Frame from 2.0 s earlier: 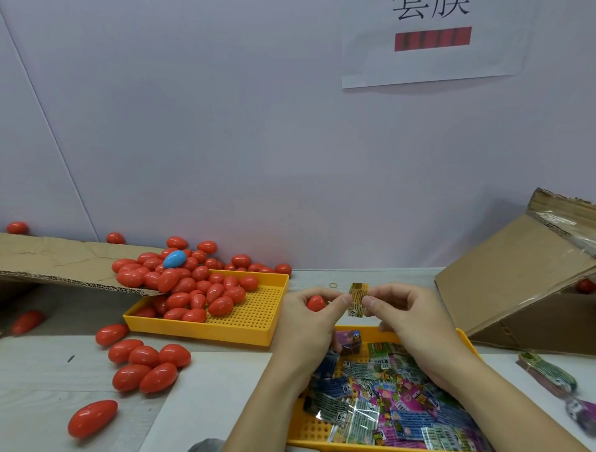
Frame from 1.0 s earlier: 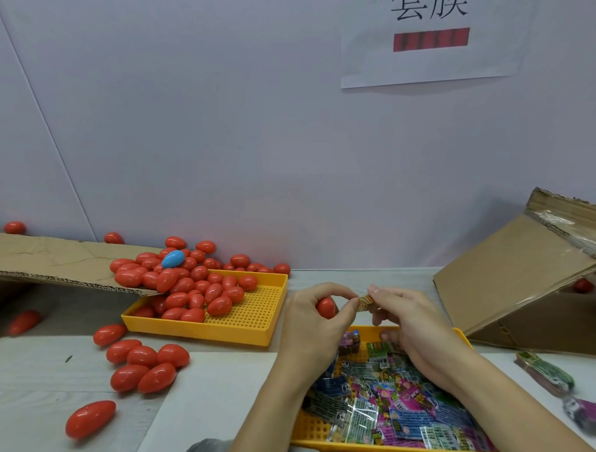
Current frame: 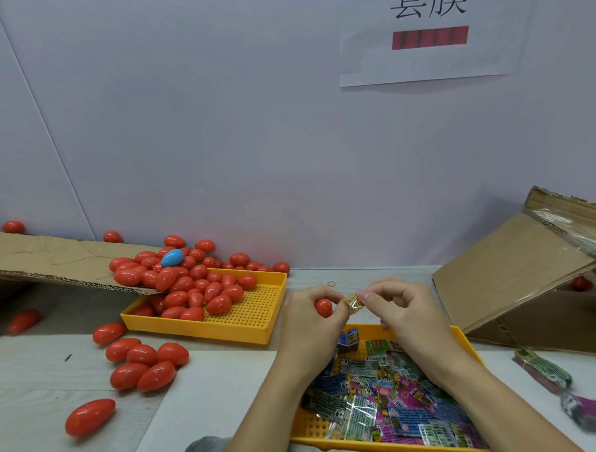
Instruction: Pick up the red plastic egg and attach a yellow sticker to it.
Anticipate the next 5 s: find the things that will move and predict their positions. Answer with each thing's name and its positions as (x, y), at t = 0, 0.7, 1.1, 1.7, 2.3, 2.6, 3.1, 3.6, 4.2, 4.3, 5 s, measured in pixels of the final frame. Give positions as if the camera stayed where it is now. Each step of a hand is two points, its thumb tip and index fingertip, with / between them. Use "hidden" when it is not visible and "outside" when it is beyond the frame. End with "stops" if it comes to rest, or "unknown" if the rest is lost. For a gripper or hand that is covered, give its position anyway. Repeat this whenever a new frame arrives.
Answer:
red plastic egg: (324, 308) (319, 305) (322, 297) (343, 299) (337, 296) (339, 295) (344, 299) stops
yellow sticker sleeve: (354, 303) (349, 306) (367, 291) (360, 289) (351, 289) (353, 290) (356, 293) (358, 290) (361, 295) stops
left hand: (349, 297)/(354, 303) (338, 295)/(344, 293) (334, 297)/(328, 293) (360, 302)/(348, 288) (353, 296)/(341, 279) (356, 297)/(342, 277) (364, 310)/(350, 286) (354, 298)/(342, 277) (357, 306)/(346, 281) stops
right hand: (357, 290)/(355, 304) (351, 297)/(347, 305) (371, 282)/(368, 284) (366, 285)/(363, 287) (358, 295)/(356, 290) (360, 287)/(357, 284) (354, 287)/(356, 288) (360, 284)/(358, 288) stops

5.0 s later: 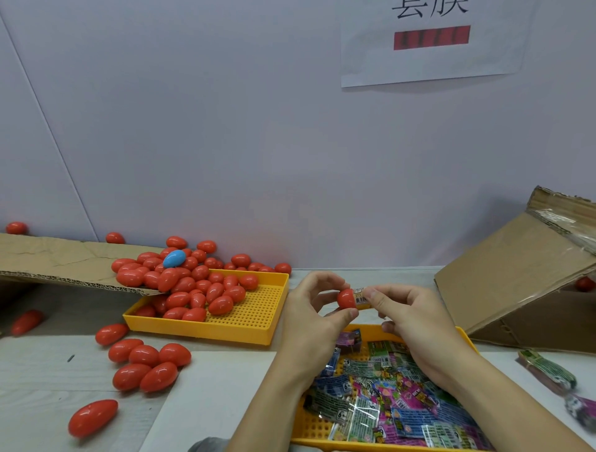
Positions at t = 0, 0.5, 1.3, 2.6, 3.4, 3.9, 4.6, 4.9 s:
red plastic egg: (347, 299) (346, 299) (336, 287) (349, 293) (354, 290) (346, 296) (353, 292) (352, 293)
yellow sticker sleeve: (361, 298) (360, 297) (347, 281) (350, 288) (352, 295) (347, 294) (354, 296) (354, 296)
left hand: (360, 308)/(348, 285) (359, 305)/(355, 283) (345, 288)/(339, 276) (351, 287)/(346, 281) (353, 287)/(366, 303) (338, 278)/(367, 297) (351, 281)/(369, 295) (351, 282)/(369, 297)
right hand: (364, 287)/(360, 290) (361, 288)/(361, 292) (348, 300)/(353, 284) (336, 312)/(352, 290) (343, 312)/(351, 289) (337, 313)/(340, 279) (343, 311)/(343, 285) (345, 310)/(343, 284)

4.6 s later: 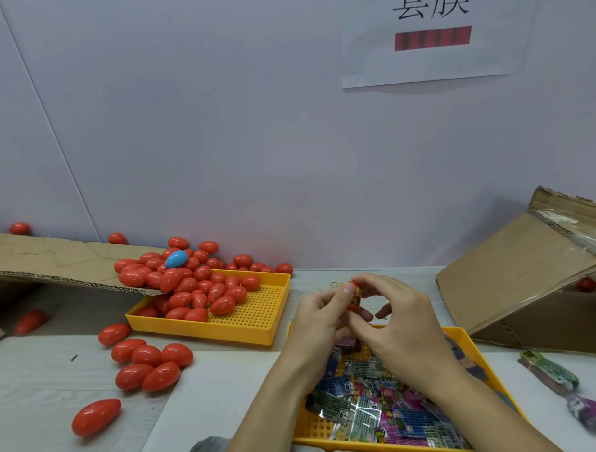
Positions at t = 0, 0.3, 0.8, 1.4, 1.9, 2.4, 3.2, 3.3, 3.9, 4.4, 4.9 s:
red plastic egg: (354, 292) (353, 293) (354, 302) (354, 297) (354, 292) (353, 292) (351, 296) (350, 296) (415, 266) (595, 212) hidden
yellow sticker sleeve: (355, 296) (355, 296) (355, 300) (354, 298) (354, 293) (353, 293) (349, 298) (348, 298) (412, 258) (594, 212) hidden
left hand: (352, 281)/(370, 295) (352, 282)/(370, 297) (351, 288)/(363, 294) (344, 284)/(365, 297) (340, 284)/(370, 294) (341, 284)/(367, 291) (359, 296)/(345, 301) (362, 298)/(344, 302) (323, 278)/(338, 286) (329, 283)/(343, 286) (336, 294)/(347, 298)
right hand: (344, 311)/(344, 285) (346, 310)/(344, 284) (343, 315)/(343, 291) (346, 313)/(349, 286) (342, 309)/(344, 275) (345, 305)/(347, 273) (343, 311)/(346, 292) (343, 313)/(344, 293) (413, 257)/(406, 262) (478, 218)/(456, 214) (339, 310)/(329, 322)

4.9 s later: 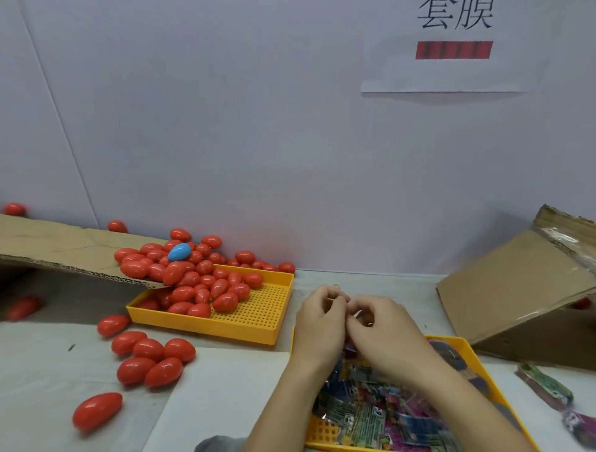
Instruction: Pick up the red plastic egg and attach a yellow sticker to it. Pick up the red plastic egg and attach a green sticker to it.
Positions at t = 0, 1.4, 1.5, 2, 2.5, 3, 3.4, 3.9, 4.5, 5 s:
red plastic egg: (225, 302) (300, 282) (306, 283) (316, 292) (315, 297) (315, 296) (313, 294) (316, 297) stops
left hand: (341, 299)/(352, 304) (313, 266)/(311, 281) (322, 268)/(321, 283) (336, 280)/(327, 287) (345, 296)/(327, 284) (344, 293)/(327, 286) (341, 297)/(327, 284) stops
right hand: (344, 315)/(334, 327) (344, 380)/(349, 364) (346, 373)/(351, 366) (347, 368)/(350, 365) (341, 370)/(345, 362) (346, 346)/(341, 356) (352, 350)/(354, 358) (339, 376)/(355, 360) (346, 360)/(350, 367) (353, 354)/(357, 360)

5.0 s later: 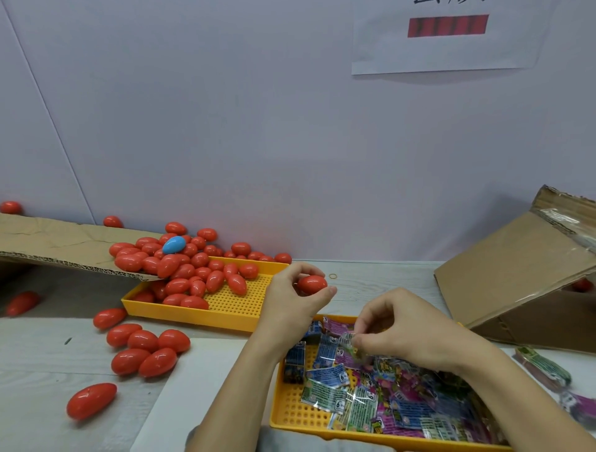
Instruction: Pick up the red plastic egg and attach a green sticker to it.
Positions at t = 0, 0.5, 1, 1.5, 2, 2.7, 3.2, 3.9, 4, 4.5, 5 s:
red plastic egg: (312, 284) (323, 294) (321, 292) (316, 289) (305, 285) (321, 289) (331, 282) (326, 281) (327, 283) (348, 294) (342, 286)
green sticker sleeve: (352, 347) (363, 306) (365, 299) (360, 291) (341, 283) (366, 278) (364, 275) (371, 276) (368, 276) (362, 279) (353, 278)
left hand: (338, 284)/(326, 274) (348, 292)/(350, 299) (362, 292)/(355, 300) (357, 285)/(354, 288) (336, 273)/(337, 275) (323, 280)/(323, 275) (349, 290)/(336, 270) (333, 284)/(333, 264) (333, 277)/(334, 265) (350, 292)/(353, 281) (351, 286)/(347, 276)
right hand: (349, 341)/(353, 346) (362, 303)/(355, 291) (360, 290)/(367, 286) (354, 286)/(362, 287) (352, 276)/(347, 283) (367, 276)/(358, 291) (364, 276)/(359, 272) (372, 271)/(369, 268) (370, 272)/(368, 269) (363, 274)/(362, 274) (355, 283)/(355, 273)

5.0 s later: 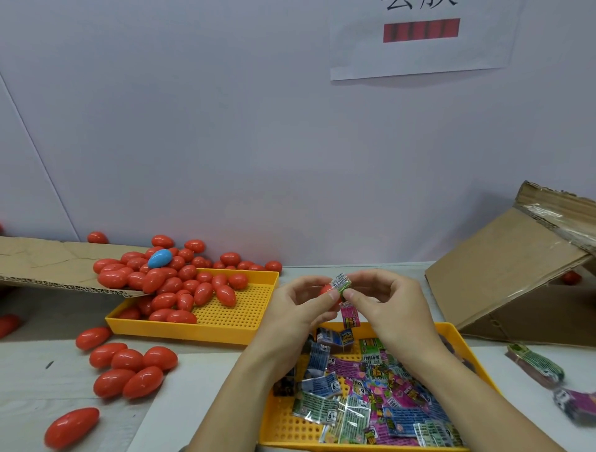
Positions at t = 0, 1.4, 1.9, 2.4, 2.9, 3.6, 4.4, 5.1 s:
red plastic egg: (330, 292) (333, 300) (332, 300) (327, 293) (332, 294) (322, 301) (326, 301) (329, 293)
green sticker sleeve: (341, 283) (345, 294) (341, 294) (339, 285) (342, 287) (329, 295) stops
left hand: (339, 292)/(335, 281) (349, 301)/(341, 290) (349, 301)/(345, 286) (340, 291)/(336, 281) (342, 293)/(337, 286) (347, 298)/(348, 310) (325, 272)/(348, 296) (318, 274)/(345, 291)
right hand: (343, 287)/(342, 278) (346, 282)/(341, 286) (341, 284)/(338, 287) (322, 304)/(335, 272) (326, 304)/(335, 274) (321, 321)/(319, 287) (316, 312)/(313, 278) (318, 305)/(319, 273)

